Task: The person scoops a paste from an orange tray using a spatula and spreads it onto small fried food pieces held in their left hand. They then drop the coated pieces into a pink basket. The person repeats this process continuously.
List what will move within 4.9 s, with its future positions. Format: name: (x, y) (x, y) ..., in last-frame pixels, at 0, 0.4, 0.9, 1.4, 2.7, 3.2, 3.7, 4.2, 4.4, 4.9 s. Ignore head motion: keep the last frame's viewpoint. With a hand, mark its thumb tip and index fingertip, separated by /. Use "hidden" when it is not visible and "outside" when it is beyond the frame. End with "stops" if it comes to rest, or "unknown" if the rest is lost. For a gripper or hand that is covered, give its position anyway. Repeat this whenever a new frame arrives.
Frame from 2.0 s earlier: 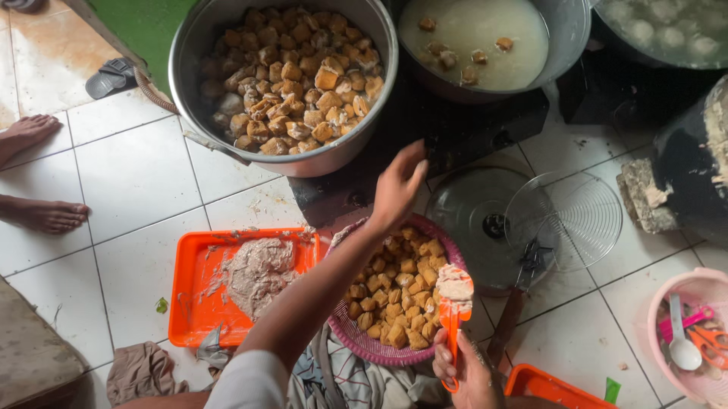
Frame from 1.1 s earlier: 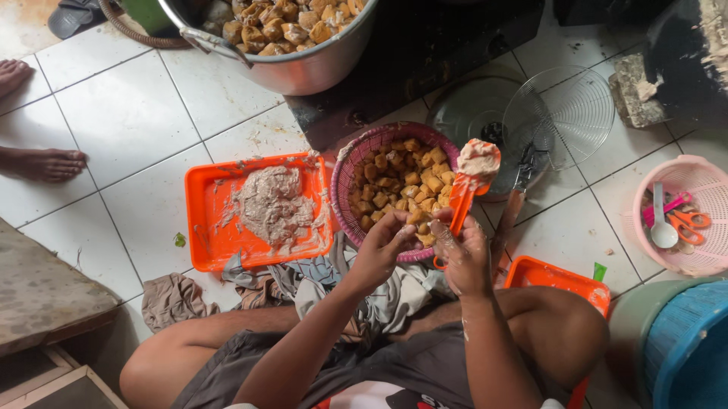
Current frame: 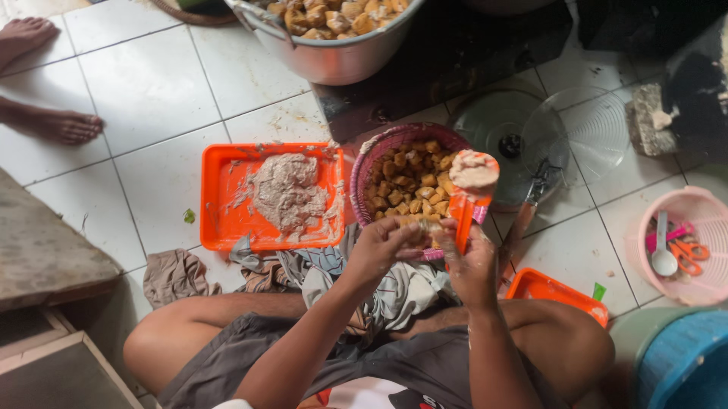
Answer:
orange spatula: (468, 204) (441, 206) (455, 221) (444, 223) (470, 203) (341, 190) (313, 203) (348, 170) (369, 177) (387, 192)
fried tofu piece: (416, 231) (418, 200) (411, 213) (399, 210) hidden hidden hidden hidden hidden hidden
left hand: (413, 224)/(424, 225) (418, 216)/(423, 201) (424, 235)/(416, 199) (410, 217)/(403, 197) (410, 229)/(409, 224) (399, 251)/(398, 242) (333, 268)/(334, 257) (408, 231)/(407, 221) (406, 220)/(405, 210) (376, 228)/(364, 223)
right hand: (442, 235)/(445, 227) (450, 231)/(434, 232) (464, 240)/(470, 233) (463, 248)/(461, 240) (477, 217)/(449, 224) (348, 204)/(345, 193) (314, 206)/(310, 205) (361, 176)/(353, 178) (387, 187)/(376, 189) (377, 228)/(384, 217)

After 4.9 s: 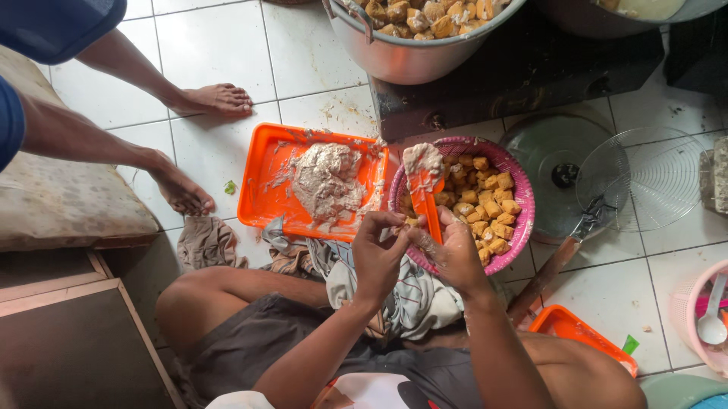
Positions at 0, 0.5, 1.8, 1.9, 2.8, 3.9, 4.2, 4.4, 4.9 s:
orange spatula: (425, 198) (376, 202) (384, 200) (393, 203) (414, 235) (548, 239) (533, 233) (521, 237) (521, 224)
fried tofu piece: (411, 224) (333, 233) (360, 184) (365, 192) (367, 234) hidden hidden hidden hidden
left hand: (407, 231)/(396, 224) (337, 231)/(341, 226) (357, 195)/(358, 184) (364, 206)/(368, 185) (365, 229)/(362, 212) (552, 63)/(537, 39) (435, 228)/(445, 199) (419, 243)/(428, 225) (447, 243)/(451, 222)
right hand: (409, 230)/(416, 222) (381, 219)/(374, 224) (399, 215)/(391, 219) (408, 220)/(405, 220) (435, 260)/(434, 247) (556, 256)/(527, 261) (540, 248)/(513, 252) (529, 254)/(503, 258) (513, 247)/(499, 249)

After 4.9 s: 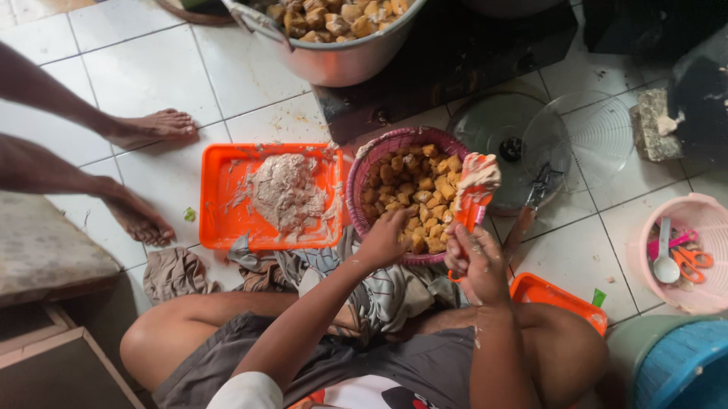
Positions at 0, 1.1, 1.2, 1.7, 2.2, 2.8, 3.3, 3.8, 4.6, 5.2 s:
orange spatula: (469, 207) (463, 209) (465, 209) (458, 215) (434, 225) (436, 222) (420, 242) (458, 234) (485, 235) (424, 227)
fried tofu piece: (408, 215) (430, 232) (433, 229) (420, 237) (397, 210) (397, 215) (384, 213) (411, 215) hidden hidden
left hand: (410, 237)/(411, 215) (425, 240)/(420, 232) (424, 240)/(419, 224) (412, 242)/(413, 231) (386, 207)/(392, 210) (394, 237)/(394, 200) (390, 228)/(393, 204) (416, 221)/(420, 222) (475, 43)/(476, 25) (392, 246)/(391, 243)
right hand: (464, 231)/(452, 235) (433, 242)/(438, 228) (438, 238)/(439, 229) (432, 239)/(432, 234) (440, 241)/(417, 252) (441, 243)/(445, 234) (434, 265)/(434, 257) (461, 255)/(447, 257) (487, 250)/(467, 249) (435, 242)/(413, 243)

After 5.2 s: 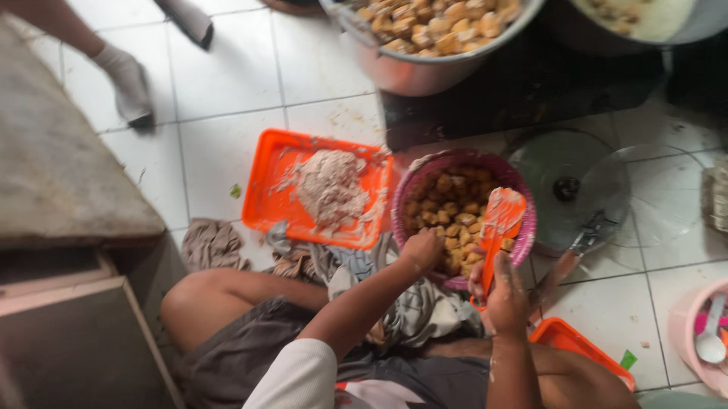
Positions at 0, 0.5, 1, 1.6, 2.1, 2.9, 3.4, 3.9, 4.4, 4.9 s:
orange spatula: (495, 239) (495, 195) (511, 231) (371, 227) (360, 214) (387, 207) (395, 235) (409, 242) (477, 262) (528, 294)
fried tofu piece: hidden hidden hidden (336, 257) (329, 257) (365, 236) (364, 227) (366, 234) (409, 224) (681, 44)
left hand: (438, 247)/(437, 244) (438, 258)/(439, 254) (444, 224)/(440, 219) (332, 253)/(345, 249) (332, 256)/(336, 261) (360, 238)/(362, 238) (368, 240)/(361, 221) (374, 247)/(368, 225) (415, 226)/(416, 222) (631, 90)/(603, 52)
right hand: (504, 256)/(478, 251) (493, 225)/(491, 215) (506, 256)/(504, 253) (373, 241)/(368, 244) (365, 220)/(361, 217) (374, 233)/(378, 223) (409, 254)/(407, 252) (415, 259)/(422, 245) (490, 282)/(463, 290) (537, 309)/(506, 311)

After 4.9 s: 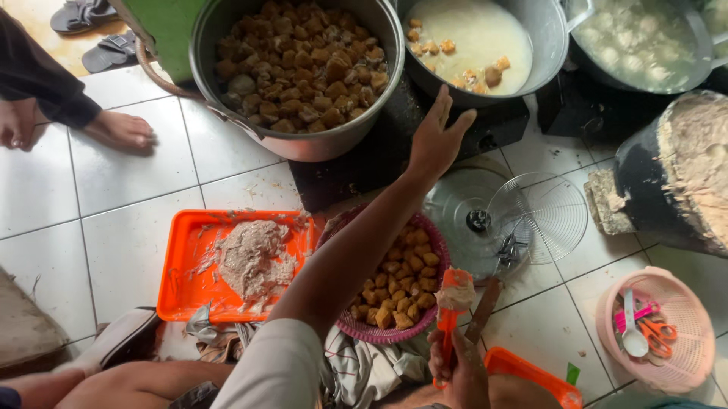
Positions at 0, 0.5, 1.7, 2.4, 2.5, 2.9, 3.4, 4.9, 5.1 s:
orange spatula: (449, 315) (442, 302) (408, 267) (397, 267) (397, 271) (392, 280) (451, 284) (398, 289) (394, 292)
fried tofu piece: hidden hidden (378, 297) (360, 270) (364, 275) (330, 238) (457, 68) hidden hidden
left hand: (470, 117)/(442, 90) (368, 288)/(371, 270) (369, 297)/(377, 291) (361, 291)/(355, 253) (366, 291)/(355, 253) (333, 243)/(337, 231) (430, 113)/(425, 105) (359, 342)/(353, 330) (362, 335)/(344, 310)
right hand: (459, 327)/(434, 337) (452, 317)/(426, 326) (390, 296)/(385, 295) (401, 291)/(403, 281) (401, 294)/(403, 283) (404, 303)/(408, 289) (454, 312)/(440, 308) (371, 325)/(378, 308) (363, 330)/(371, 317)

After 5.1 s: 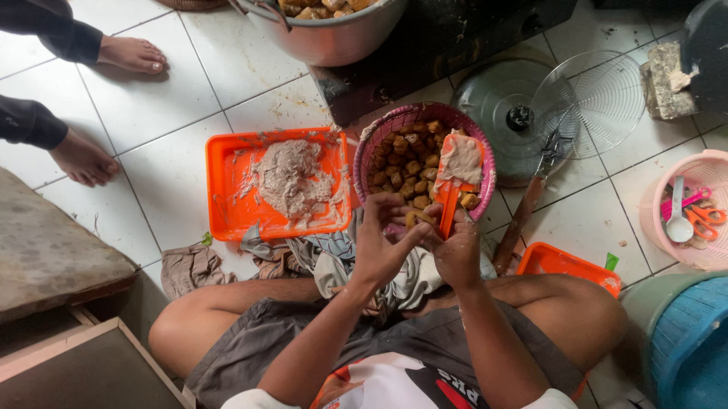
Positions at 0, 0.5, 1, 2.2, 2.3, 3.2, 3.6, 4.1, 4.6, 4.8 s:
orange spatula: (453, 187) (438, 198) (429, 198) (410, 240) (415, 223) (487, 207) (474, 202) (440, 195) (340, 217) (335, 208)
fried tofu piece: (417, 218) (394, 189) (406, 211) (405, 197) (398, 185) hidden hidden hidden hidden hidden
fried tofu piece: hidden hidden hidden hidden hidden hidden hidden (386, 201) (289, 243) (288, 244)
left hand: (423, 228)/(402, 208) (389, 190)/(392, 188) (402, 225)/(388, 169) (407, 209)/(397, 185) (401, 199)/(391, 177) (421, 207)/(412, 176) (411, 205)/(413, 197) (390, 208)/(383, 198) (281, 245)/(289, 231) (277, 242)/(283, 235)
right hand: (422, 225)/(428, 215) (452, 214)/(424, 227) (437, 218)/(431, 215) (422, 250)/(406, 238) (434, 238)/(416, 246) (497, 216)/(473, 223) (483, 214)/(457, 223) (447, 209)/(425, 204) (339, 223)/(333, 223) (334, 210)/(329, 214)

